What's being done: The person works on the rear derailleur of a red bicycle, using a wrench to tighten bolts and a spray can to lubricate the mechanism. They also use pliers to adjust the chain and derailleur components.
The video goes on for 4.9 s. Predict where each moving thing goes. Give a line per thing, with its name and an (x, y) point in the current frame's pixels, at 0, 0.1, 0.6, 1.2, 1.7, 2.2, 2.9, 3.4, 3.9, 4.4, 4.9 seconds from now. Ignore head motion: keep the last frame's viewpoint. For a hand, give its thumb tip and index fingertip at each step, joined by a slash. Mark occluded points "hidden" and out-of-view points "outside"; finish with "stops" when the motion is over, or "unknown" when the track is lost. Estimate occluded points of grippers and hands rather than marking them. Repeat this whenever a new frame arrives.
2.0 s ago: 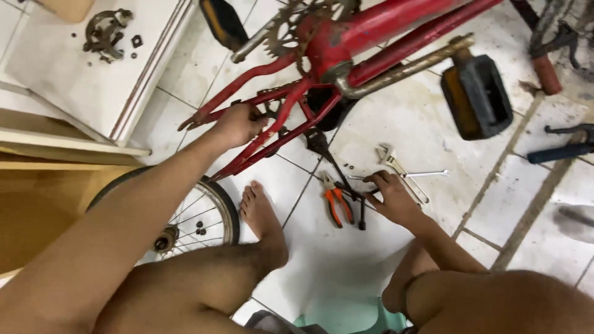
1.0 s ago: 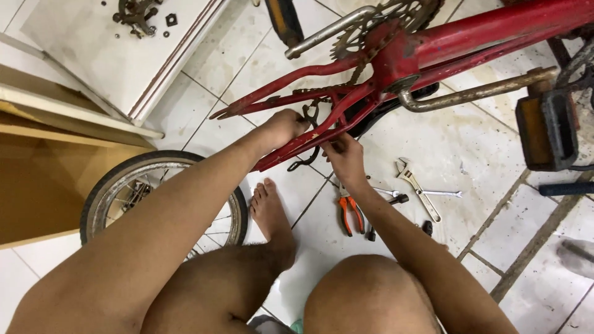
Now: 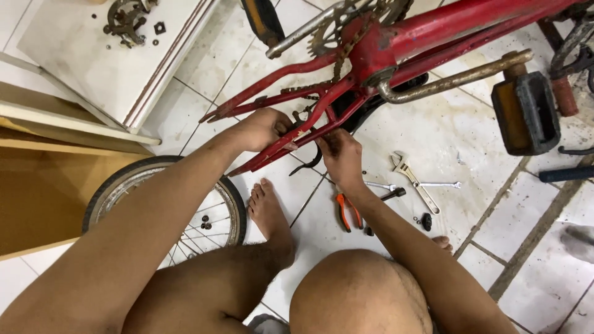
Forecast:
dark metal brake caliper: (304, 127) (304, 128) (306, 128) (303, 125) (297, 126) (301, 129) (299, 131) (299, 128) (290, 128) stops
left hand: (298, 155)/(295, 135) (298, 155)/(295, 134) (294, 152)/(291, 129) (296, 153)/(292, 130) (284, 141)/(288, 126) (284, 144)/(287, 131) (281, 155)/(286, 140) (282, 149)/(286, 137) (275, 143)/(284, 137) (275, 141)/(281, 134) (270, 141)/(281, 132)
right hand: (315, 140)/(321, 140) (317, 140)/(321, 139) (317, 140)/(322, 138) (311, 139)/(317, 132) (326, 164)/(329, 157) (330, 187)/(331, 180) (307, 141)/(316, 150) (310, 142)/(317, 147) (353, 185)/(360, 176) (412, 264)/(415, 244) (250, 327)/(251, 282)

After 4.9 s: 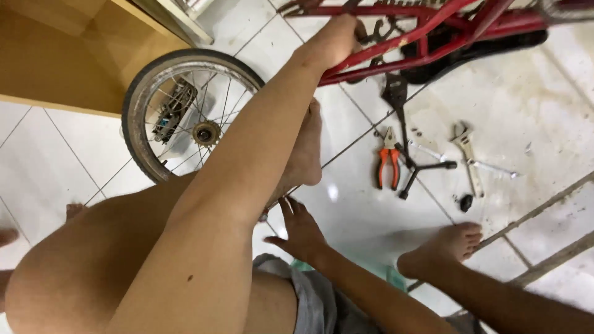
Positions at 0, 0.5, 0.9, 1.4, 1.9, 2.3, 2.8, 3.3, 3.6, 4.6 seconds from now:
spray can with red straw: hidden (315, 199) (364, 161) (365, 147) (369, 149) (371, 145) (371, 139) (372, 141) (371, 139) (378, 145)
dark metal brake caliper: (376, 37) (372, 31) (381, 26) (376, 22) (376, 26) (379, 23) (379, 25) (380, 26) (381, 25) (396, 48)
left hand: (353, 43)/(366, 39) (361, 46)/(368, 38) (358, 45)/(364, 29) (364, 39)/(366, 25) (366, 41)/(366, 25) (368, 41)/(367, 25) (367, 42)/(369, 25) (370, 40)/(368, 26) (372, 39)/(368, 25) (385, 51)/(396, 33)
right hand: (267, 235)/(277, 196) (301, 211)/(306, 182) (351, 179)/(360, 146) (384, 153)/(364, 133) (382, 156)/(383, 140) (386, 151)/(388, 139) (390, 114)/(394, 116) (385, 121)/(424, 100) (384, 119)/(408, 95) (381, 122)/(371, 123)

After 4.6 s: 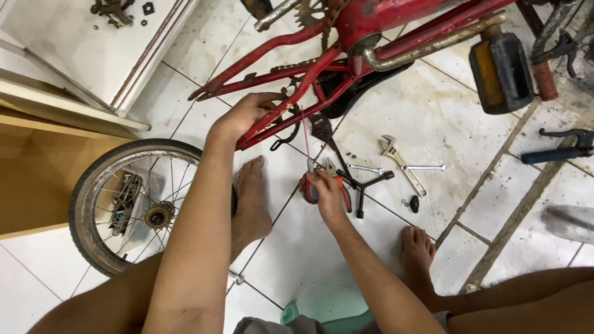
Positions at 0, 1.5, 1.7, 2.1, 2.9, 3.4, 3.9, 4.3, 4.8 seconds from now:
spray can with red straw: (311, 188) (317, 204) (316, 189) (315, 207) (307, 186) stops
right hand: (304, 170)/(301, 171) (324, 183)/(312, 193) (317, 174)/(308, 178) (317, 191)/(311, 193) (307, 167)/(307, 167) (312, 169)/(318, 168) (303, 168)/(306, 169) (307, 170)/(310, 173) (302, 171)/(305, 175)

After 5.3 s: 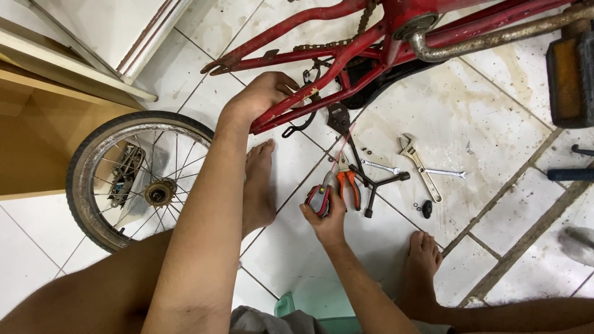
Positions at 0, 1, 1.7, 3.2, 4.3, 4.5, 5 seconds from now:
black Y-shaped socket wrench: (374, 185) (374, 185) (378, 185) (355, 99) (343, 85) (336, 87) (329, 91)
dark metal brake caliper: (311, 94) (311, 93) (307, 92) (308, 93) (306, 76) (300, 80) (293, 80)
left hand: (299, 106)/(298, 89) (300, 106)/(301, 98) (291, 94)/(296, 89) (305, 101)/(306, 86) (303, 98)/(305, 78) (299, 95)/(302, 76) (290, 91)/(294, 77)
right hand: (299, 203)/(313, 195) (308, 196)/(313, 184) (369, 192)/(379, 184) (350, 89)/(346, 95) (338, 77)/(333, 88) (330, 79)/(330, 87) (320, 85)/(323, 90)

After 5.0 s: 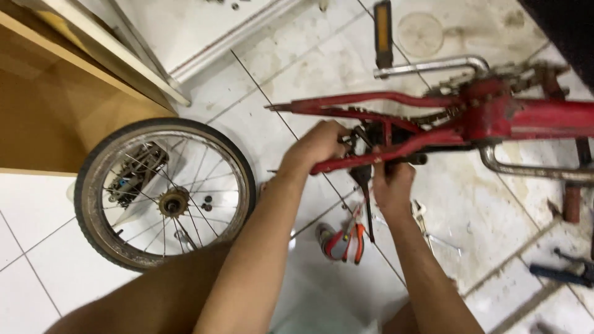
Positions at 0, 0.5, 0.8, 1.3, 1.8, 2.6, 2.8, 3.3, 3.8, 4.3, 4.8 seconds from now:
right hand: (377, 153)/(378, 157) (386, 141)/(375, 161) (373, 158)/(372, 153) (395, 161)/(393, 152) (377, 144)/(374, 164) (368, 142)/(370, 156) (366, 142)/(369, 153) (363, 150)/(370, 154) (373, 139)/(377, 163) (370, 134)/(374, 160) (365, 141)/(367, 151)

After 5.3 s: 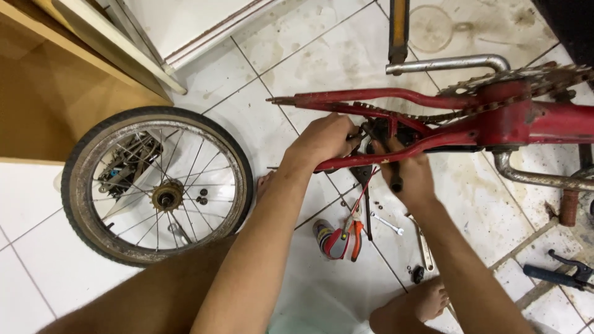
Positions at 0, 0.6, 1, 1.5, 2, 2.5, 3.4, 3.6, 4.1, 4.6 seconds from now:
left hand: (355, 148)/(352, 145) (355, 146)/(352, 141) (353, 145)/(353, 139) (353, 146)/(351, 145) (353, 146)/(352, 144) (352, 146)/(354, 140) (352, 145)/(351, 141) (351, 144)/(352, 141) (356, 139)/(357, 133) (357, 142)/(359, 132)
right hand: (371, 150)/(379, 153) (385, 145)/(378, 170) (383, 139)/(379, 166) (369, 142)/(368, 149) (371, 159)/(380, 147) (386, 144)/(379, 171) (383, 135)/(380, 162) (382, 136)/(380, 162) (381, 174)/(394, 163) (396, 162)/(394, 159)

